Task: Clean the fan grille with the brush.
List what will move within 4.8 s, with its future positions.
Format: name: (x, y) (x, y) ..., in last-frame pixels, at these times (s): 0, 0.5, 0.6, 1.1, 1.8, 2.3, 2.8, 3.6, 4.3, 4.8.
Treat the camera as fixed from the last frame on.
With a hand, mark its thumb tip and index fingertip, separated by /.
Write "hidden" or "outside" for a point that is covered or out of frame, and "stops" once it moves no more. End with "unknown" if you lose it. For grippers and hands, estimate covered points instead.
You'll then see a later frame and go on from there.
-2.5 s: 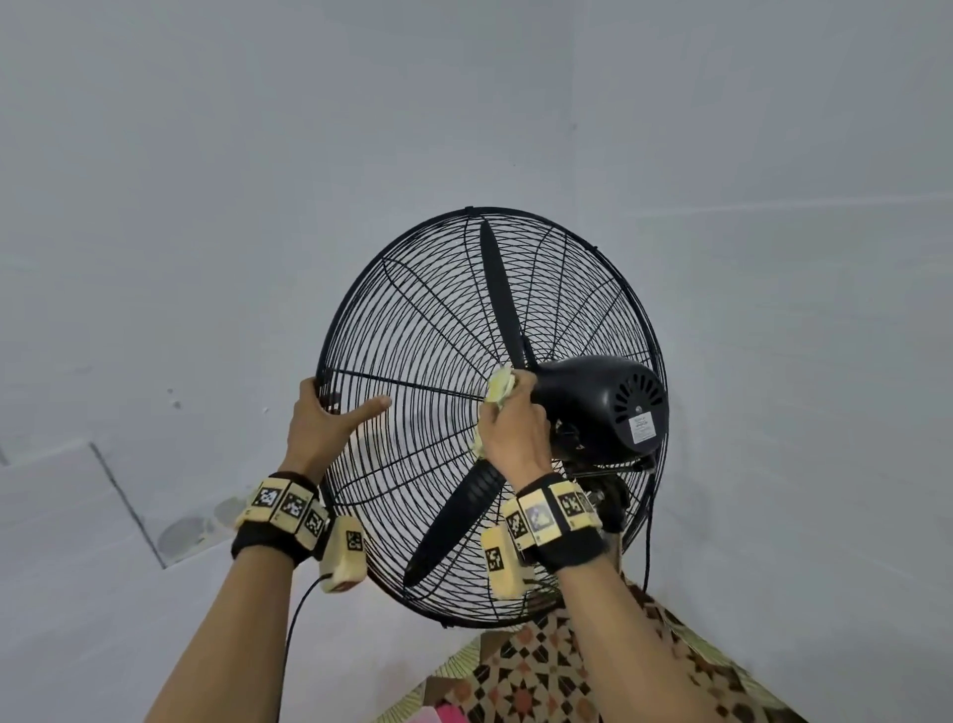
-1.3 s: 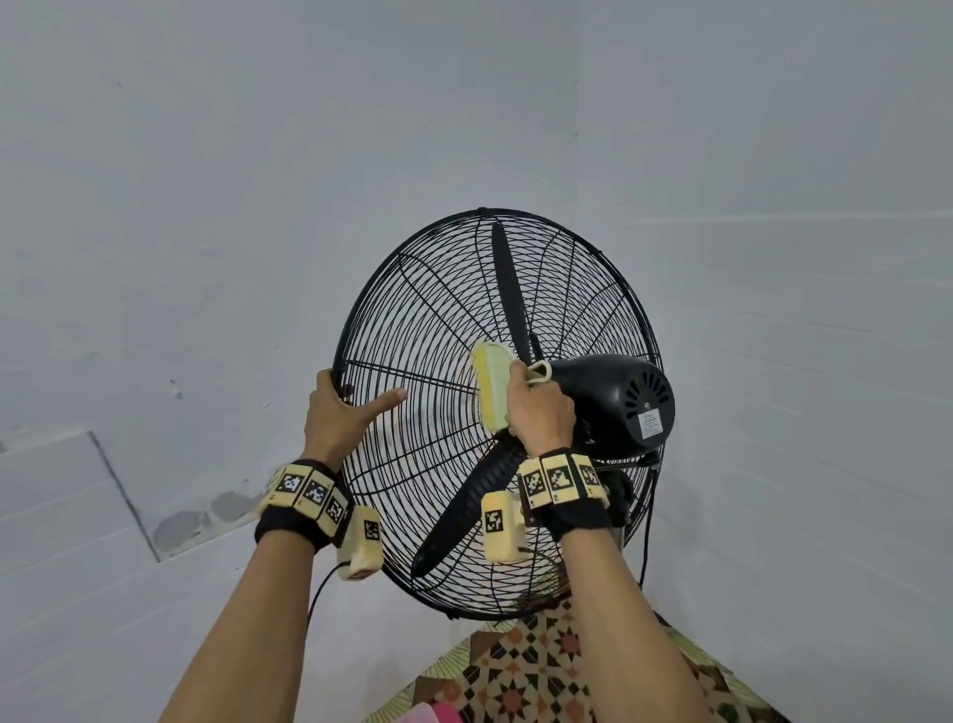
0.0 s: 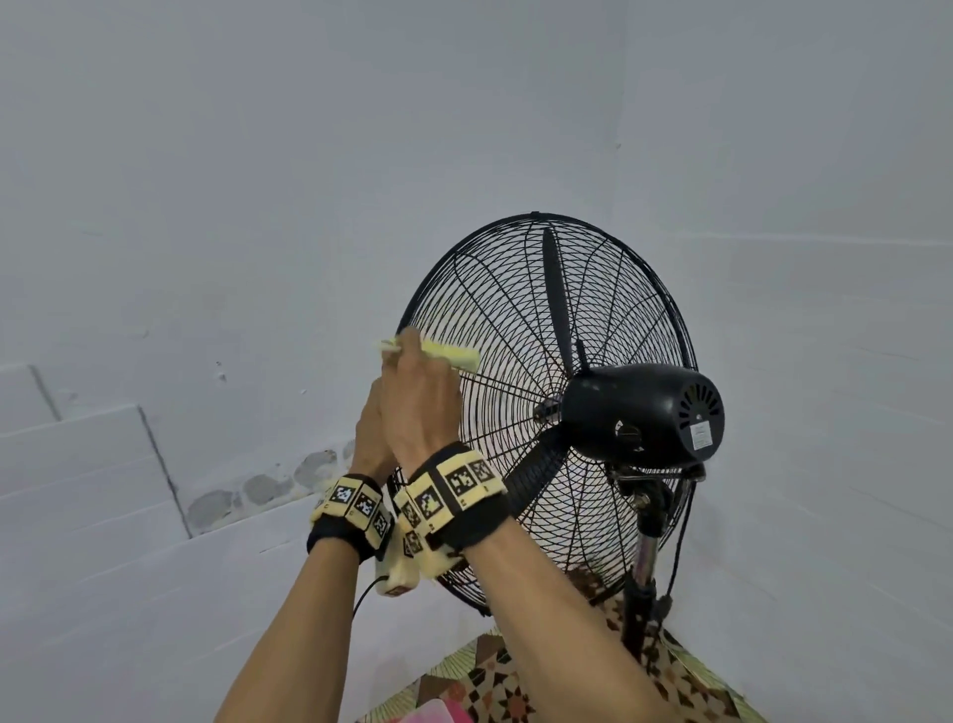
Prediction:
yellow-green hand brush: (441, 353) (440, 357) (440, 358) (439, 362) (471, 373) (475, 374) (473, 383) (498, 380) (548, 391) (521, 390)
black pedestal fan: hidden hidden hidden (550, 414) (557, 414) (561, 413) (567, 411) (571, 408) (584, 404) (579, 404)

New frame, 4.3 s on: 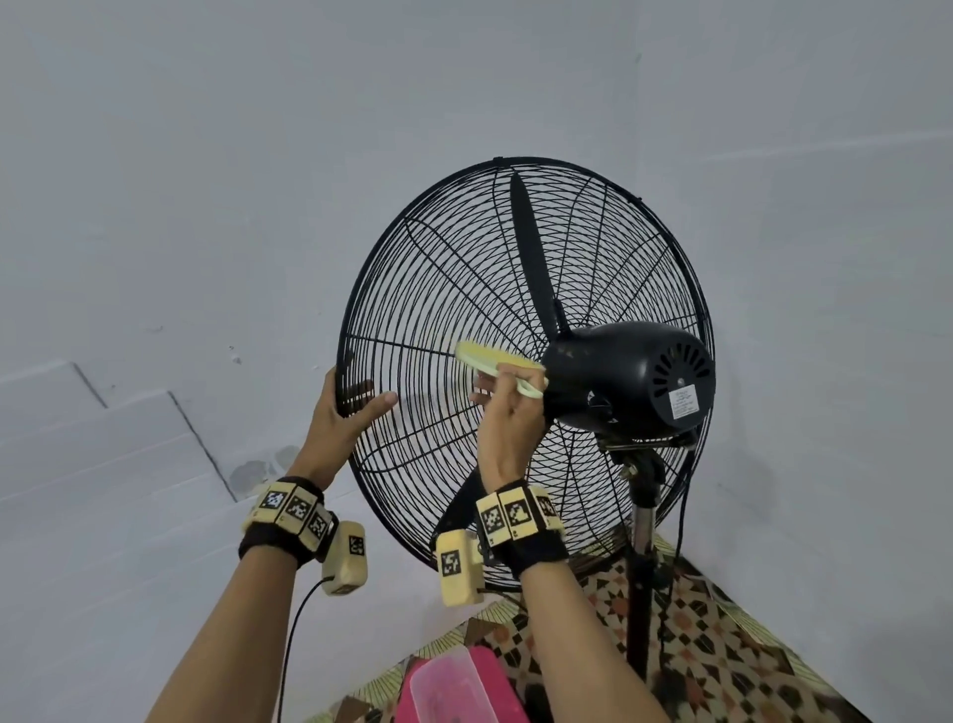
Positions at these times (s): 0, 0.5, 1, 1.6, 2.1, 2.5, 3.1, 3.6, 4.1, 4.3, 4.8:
yellow-green hand brush: (499, 362) (468, 363) (504, 365) (446, 373) (402, 348) (367, 329) (327, 414) (334, 467) (322, 355) (350, 476) (329, 424)
black pedestal fan: (542, 373) (538, 373) (541, 372) (532, 376) (526, 383) (518, 376) (514, 379) (513, 382) (519, 375) (514, 378) (522, 376)
left hand: (393, 394)/(363, 357) (390, 397)/(366, 362) (391, 398)/(366, 361) (386, 397)/(361, 365) (398, 434)/(362, 385) (410, 487)/(386, 441) (415, 483)/(388, 445) stops
right hand: (506, 371)/(502, 363) (495, 367)/(484, 364) (517, 373)/(510, 366) (476, 369)/(464, 370) (404, 359)/(400, 351) (383, 345)/(385, 327) (346, 426)/(332, 414) (335, 469)/(338, 456) (339, 364)/(314, 350) (371, 470)/(345, 459) (331, 425)/(340, 422)

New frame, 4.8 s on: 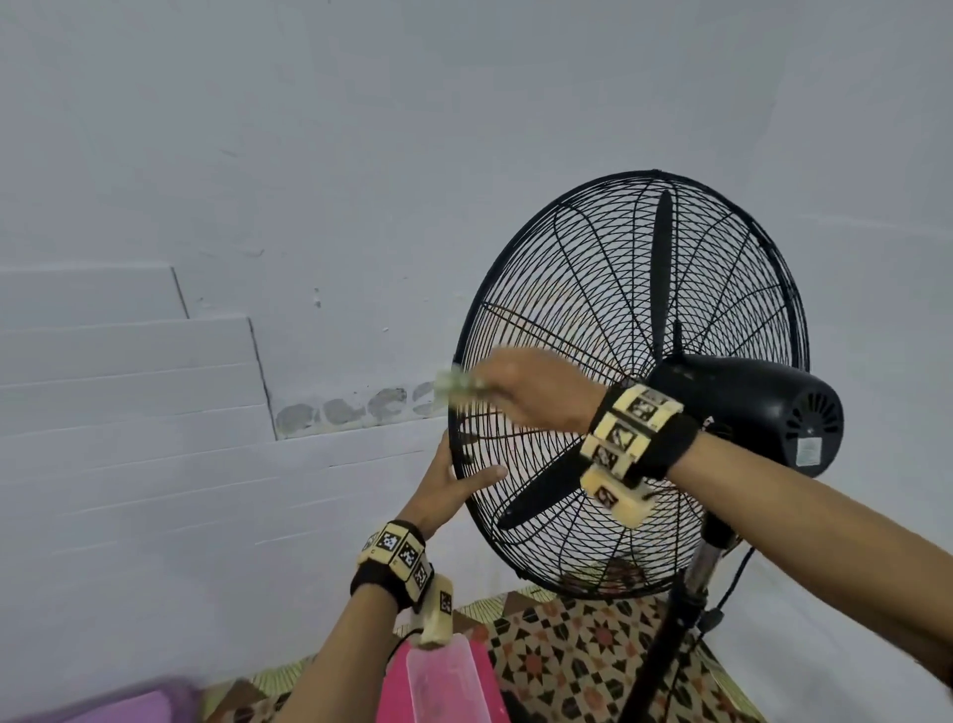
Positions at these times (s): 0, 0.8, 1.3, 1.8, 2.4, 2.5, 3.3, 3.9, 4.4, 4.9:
yellow-green hand brush: (459, 388) (508, 343) (522, 334) (508, 436) (551, 332) (537, 365) (543, 384) (578, 360) (585, 367) (582, 427)
left hand: (506, 465)/(479, 426) (510, 452)/(473, 417) (463, 412)/(470, 397) (462, 366)/(475, 368) (494, 319)/(480, 339) (494, 319)/(479, 342) (488, 323)/(476, 344) stops
right hand: (468, 389)/(464, 389) (523, 351)/(517, 331) (548, 368)/(533, 330) (548, 453)/(512, 423) (577, 389)/(559, 334) (569, 422)/(543, 368) (577, 439)/(546, 385) (613, 411)/(588, 358) (610, 434)/(591, 369) (611, 484)/(586, 427)

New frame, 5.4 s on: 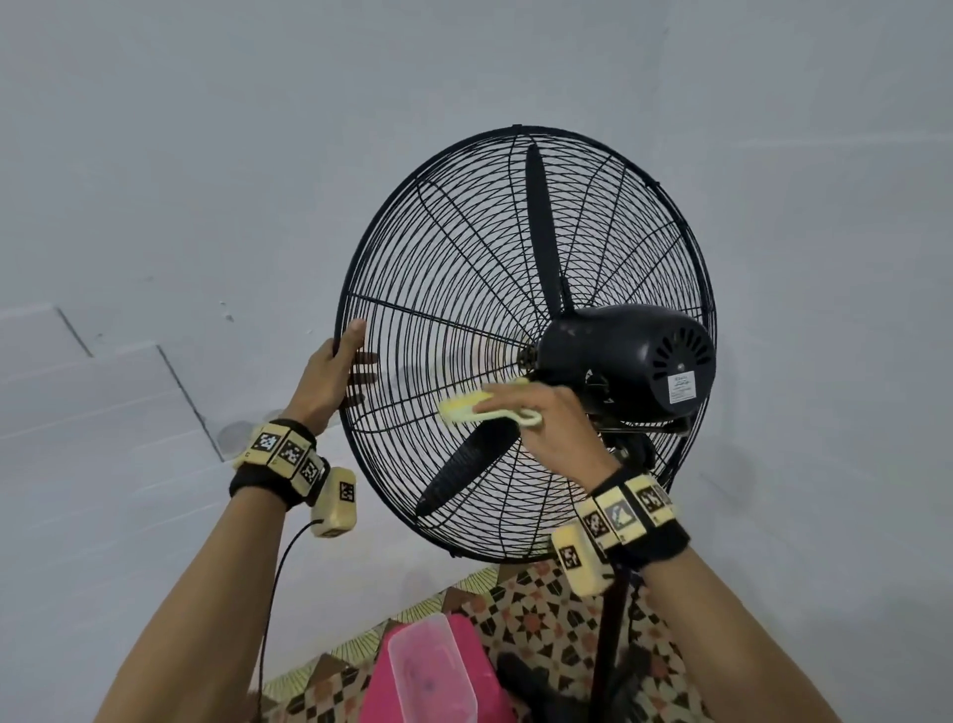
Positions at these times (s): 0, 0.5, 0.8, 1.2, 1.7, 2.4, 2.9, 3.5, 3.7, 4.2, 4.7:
yellow-green hand brush: (476, 407) (474, 388) (460, 404) (485, 399) (509, 342) (508, 352) (506, 373) (510, 400) (473, 424) (505, 397) (470, 407)
black pedestal fan: (535, 353) (537, 352) (534, 352) (534, 351) (541, 347) (540, 349) (536, 350) (525, 355) (515, 358) (510, 361) (500, 360)
left hand: (356, 310)/(364, 333) (358, 310)/(370, 336) (357, 314)/(365, 335) (356, 316)/(364, 339) (360, 315)/(364, 338) (356, 317)/(363, 340) (368, 321)/(367, 342) (387, 349)/(366, 349) (383, 350)/(363, 351) (378, 356)/(363, 349) (369, 360)/(363, 353)
right hand: (520, 425)/(481, 399) (484, 401)/(472, 355) (479, 377)/(488, 391) (501, 400)/(501, 401) (530, 346)/(529, 352) (530, 359)/(530, 365) (529, 372)/(526, 377) (537, 400)/(524, 404) (505, 411)/(499, 419) (535, 397)/(523, 401) (497, 407)/(485, 408)

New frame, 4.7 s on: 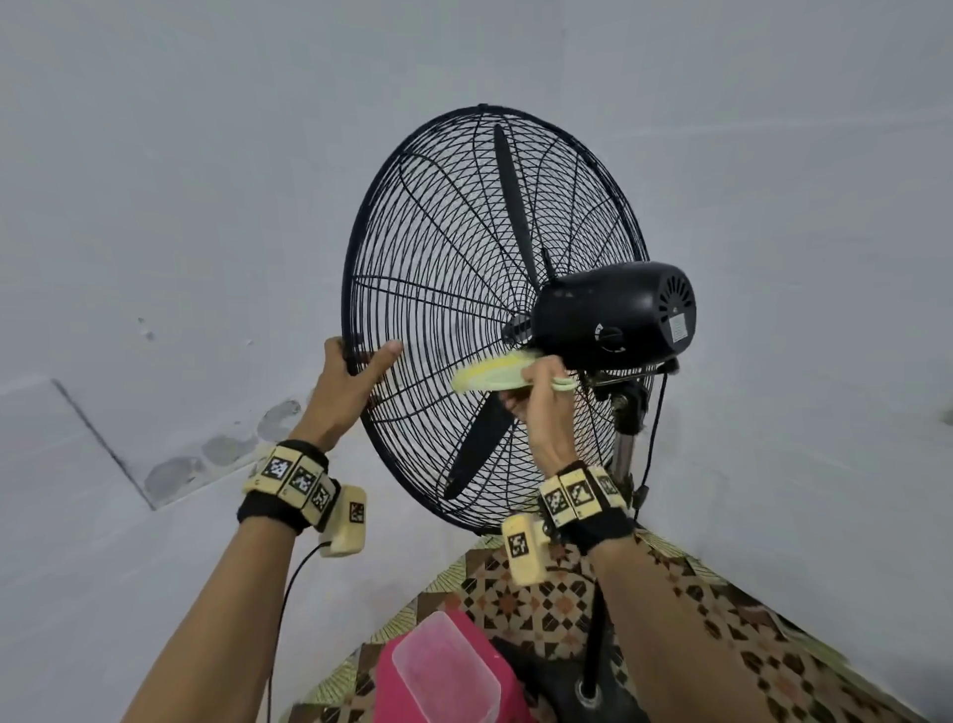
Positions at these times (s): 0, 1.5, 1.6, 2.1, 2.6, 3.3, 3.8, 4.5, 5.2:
yellow-green hand brush: (499, 374) (441, 414) (426, 426) (493, 407) (427, 426) (406, 457) (380, 460) (434, 524) (475, 529)
black pedestal fan: (520, 325) (507, 329) (505, 330) (501, 332) (502, 334) (497, 340) (497, 341) (503, 335) (525, 333)
left hand: (396, 339)/(364, 341) (388, 344)/(385, 350) (388, 347)/(384, 352) (386, 352)/(384, 359) (398, 360)/(392, 363) (400, 377)/(379, 380) (401, 377)/(384, 387) (400, 367)/(385, 362) (397, 366)/(385, 375)
right hand: (525, 370)/(514, 373) (466, 409)/(468, 418) (451, 422)/(458, 430) (508, 404)/(512, 411) (395, 446)/(417, 448) (365, 480)/(388, 484) (342, 498)/(372, 496) (410, 552)/(429, 551) (463, 549)/(472, 543)

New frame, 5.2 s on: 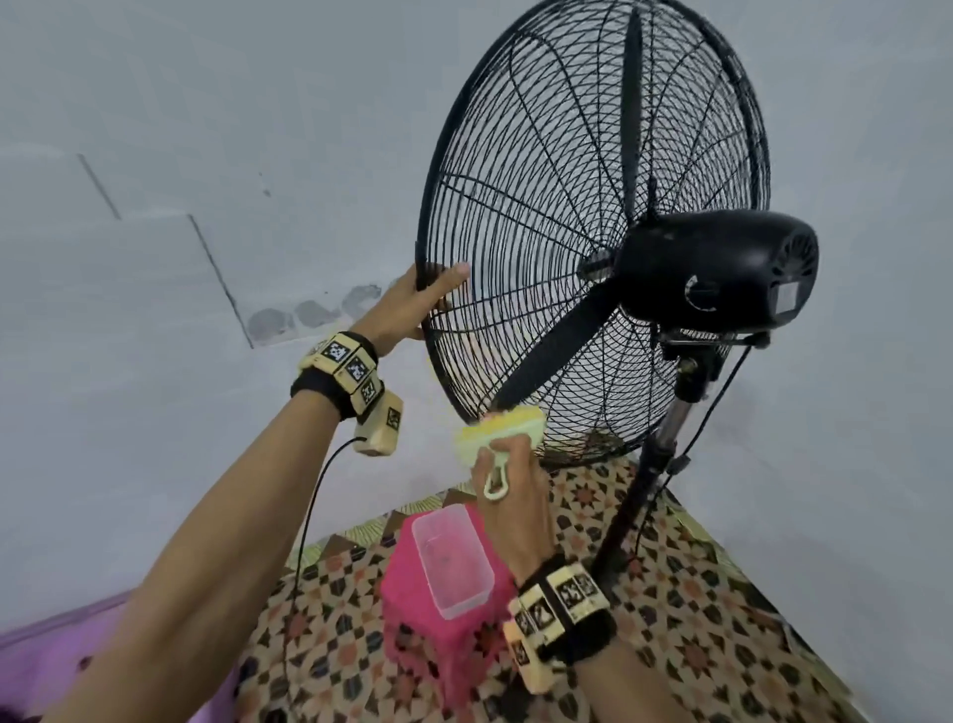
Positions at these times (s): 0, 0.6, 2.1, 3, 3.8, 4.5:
yellow-green hand brush: (500, 435) (487, 359) (543, 351) (548, 340) (574, 352) (588, 310)
black pedestal fan: (605, 262) (624, 264) (631, 259) stops
left hand: (466, 264)/(455, 274) (465, 259)/(455, 280) (486, 282)/(458, 286) (492, 290)/(460, 289) (492, 323)/(463, 321) (494, 319)/(464, 317)
right hand: (485, 448)/(495, 447) (469, 387)/(476, 380) (554, 348)/(541, 346) (556, 350)/(546, 344) (583, 351)/(573, 355) (597, 324)/(595, 321)

